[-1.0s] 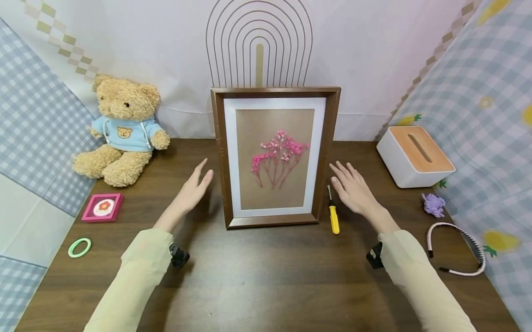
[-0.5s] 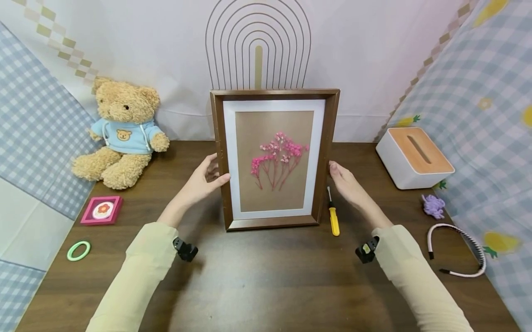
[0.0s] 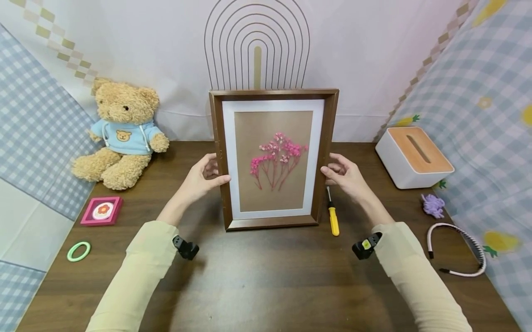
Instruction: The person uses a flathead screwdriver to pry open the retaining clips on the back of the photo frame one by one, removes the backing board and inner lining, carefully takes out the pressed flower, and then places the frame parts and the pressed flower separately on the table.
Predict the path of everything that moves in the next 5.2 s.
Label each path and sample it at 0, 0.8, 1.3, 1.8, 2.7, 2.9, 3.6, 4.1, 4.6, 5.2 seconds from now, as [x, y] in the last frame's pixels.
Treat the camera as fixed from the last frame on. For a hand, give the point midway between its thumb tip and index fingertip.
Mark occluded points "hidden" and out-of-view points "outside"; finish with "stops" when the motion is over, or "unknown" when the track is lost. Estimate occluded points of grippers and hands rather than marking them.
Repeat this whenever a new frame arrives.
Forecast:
brown wooden photo frame: [273, 162] [276, 155] [276, 161] [276, 194] [273, 209] stops
yellow-handled flathead screwdriver: [332, 212] [332, 212] [332, 212] [332, 212] [332, 212] [332, 212] [332, 212] [332, 212] [333, 210] [333, 191]
left hand: [226, 166] [228, 163] [227, 171] [228, 185] [230, 197] [230, 196] [233, 196] [233, 196] [233, 196] [233, 201]
right hand: [327, 161] [327, 162] [329, 165] [319, 180] [317, 194] [315, 191] [312, 190] [325, 192] [336, 217] [337, 196]

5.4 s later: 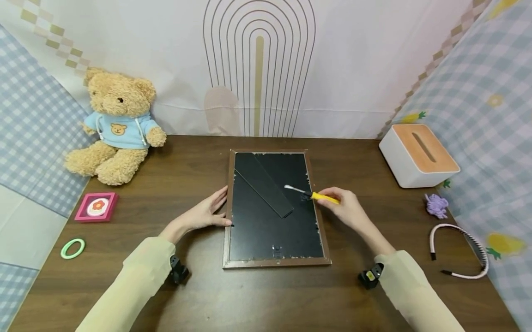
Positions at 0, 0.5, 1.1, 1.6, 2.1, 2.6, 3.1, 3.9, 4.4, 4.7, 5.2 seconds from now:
yellow-handled flathead screwdriver: [313, 195] [267, 217] [261, 218] [257, 216] [250, 213] [246, 211] [251, 210] [235, 203] [244, 207] [259, 202] [261, 174]
left hand: [231, 204] [230, 209] [231, 213] [231, 213] [232, 213] [231, 212] [231, 213] [233, 213] [231, 212] [229, 196] [235, 175]
right hand: [320, 198] [275, 218] [267, 219] [262, 216] [254, 213] [248, 212] [251, 214] [231, 209] [243, 209] [261, 202] [263, 176]

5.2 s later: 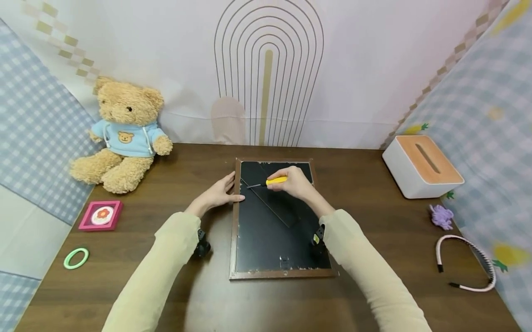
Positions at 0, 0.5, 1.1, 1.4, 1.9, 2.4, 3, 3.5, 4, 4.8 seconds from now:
brown wooden photo frame: [278, 215] [278, 215] [278, 215] [278, 215] [278, 215] [278, 215] [278, 215] [278, 215] [278, 215] [294, 244]
yellow-handled flathead screwdriver: [268, 183] [263, 175] [262, 172] [258, 170] [252, 171] [253, 171] [255, 172] [260, 173] [264, 175] [325, 175]
left hand: [241, 183] [241, 184] [241, 184] [241, 184] [241, 183] [242, 182] [241, 184] [241, 182] [241, 183] [244, 196]
right hand: [269, 184] [265, 177] [264, 173] [260, 173] [254, 176] [237, 165] [254, 177] [237, 163] [264, 177] [323, 176]

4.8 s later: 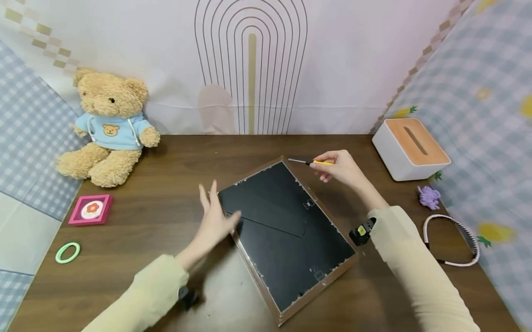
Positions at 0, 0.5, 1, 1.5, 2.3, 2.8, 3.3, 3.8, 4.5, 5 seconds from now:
brown wooden photo frame: [283, 231] [284, 233] [289, 225] [288, 213] stops
yellow-handled flathead screwdriver: [314, 162] [296, 171] [278, 180] [261, 189] [251, 188] [242, 186] [232, 184] [242, 185] [258, 179] [269, 175]
left hand: [233, 186] [250, 173] [233, 194] [229, 199] [231, 192] stops
right hand: [312, 164] [295, 174] [279, 182] [262, 190] [252, 192] [245, 190] [238, 184] [245, 189] [232, 182] [269, 178]

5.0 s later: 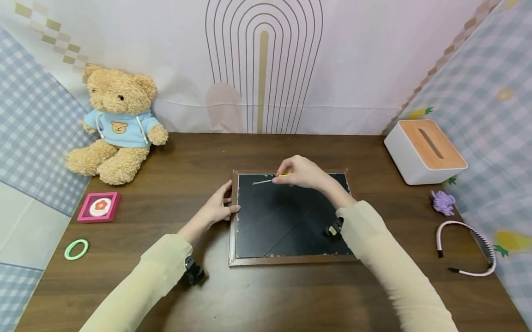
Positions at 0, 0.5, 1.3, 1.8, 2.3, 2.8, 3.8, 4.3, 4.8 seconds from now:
brown wooden photo frame: [297, 214] [296, 221] [293, 211] [283, 191] stops
yellow-handled flathead screwdriver: [278, 177] [312, 184] [304, 191] [280, 198] [266, 195] [250, 191] [253, 195] [265, 186] [277, 177]
left hand: [237, 194] [236, 194] [249, 192] [242, 206] [243, 200] stops
right hand: [278, 180] [311, 185] [303, 192] [279, 200] [264, 199] [254, 192] [257, 193] [238, 191] [276, 181]

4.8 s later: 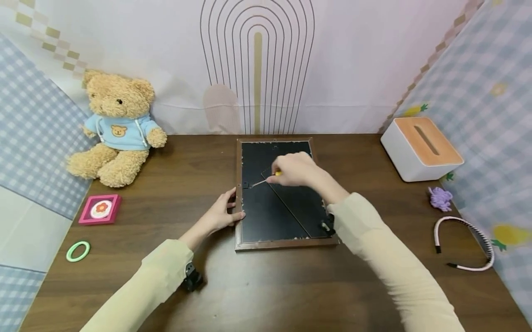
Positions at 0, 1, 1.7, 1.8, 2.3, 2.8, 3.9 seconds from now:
brown wooden photo frame: [281, 190] [282, 208] [283, 208] [283, 208] [283, 208] [283, 208] hidden
yellow-handled flathead screwdriver: [274, 176] [268, 174] [262, 165] [261, 166] [246, 165] hidden [305, 174]
left hand: [242, 201] [241, 177] [241, 178] stops
right hand: [272, 180] [267, 176] [261, 167] [260, 167] [250, 164] [234, 159] [305, 176]

